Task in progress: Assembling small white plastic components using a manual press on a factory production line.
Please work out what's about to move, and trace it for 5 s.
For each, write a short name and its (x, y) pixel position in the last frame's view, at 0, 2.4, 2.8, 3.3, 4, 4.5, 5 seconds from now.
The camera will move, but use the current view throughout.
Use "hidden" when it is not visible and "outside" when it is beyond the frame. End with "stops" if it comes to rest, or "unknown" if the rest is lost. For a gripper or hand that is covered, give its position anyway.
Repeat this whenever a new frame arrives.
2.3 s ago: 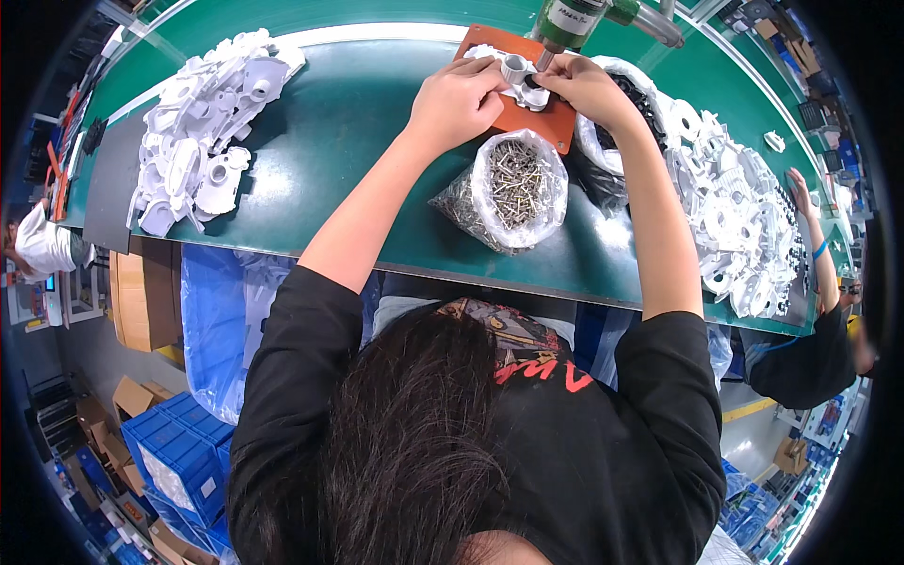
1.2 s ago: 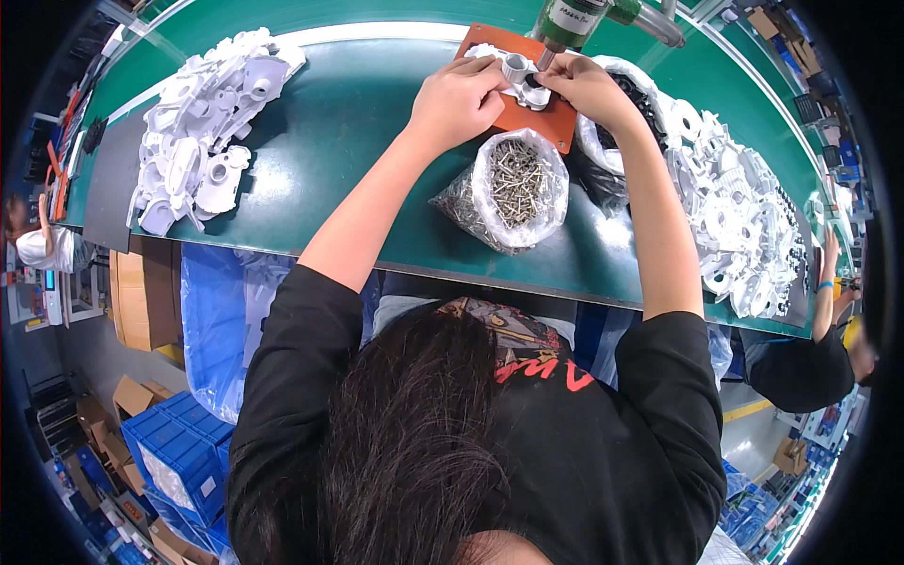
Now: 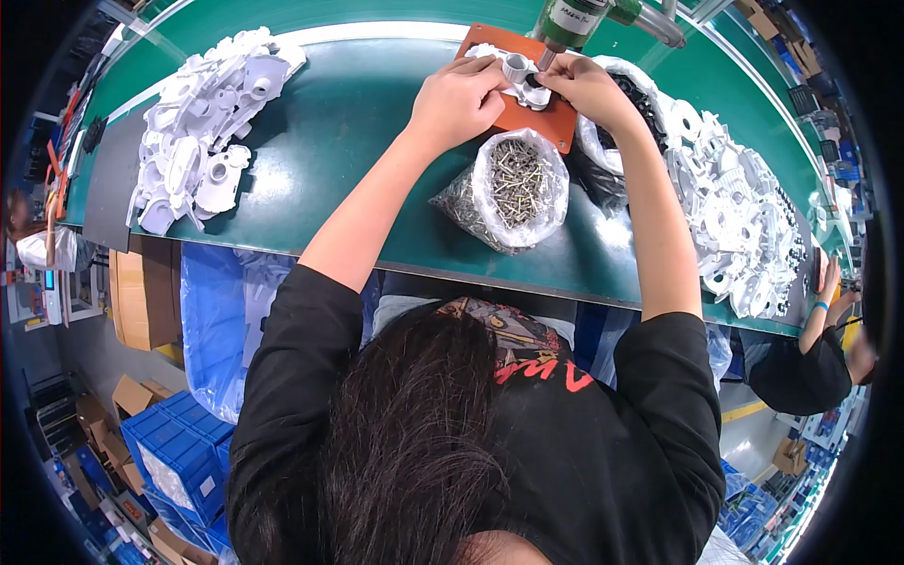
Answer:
metal press lever: (670, 7) (670, 7) (670, 7) (670, 7) (670, 7) outside outside

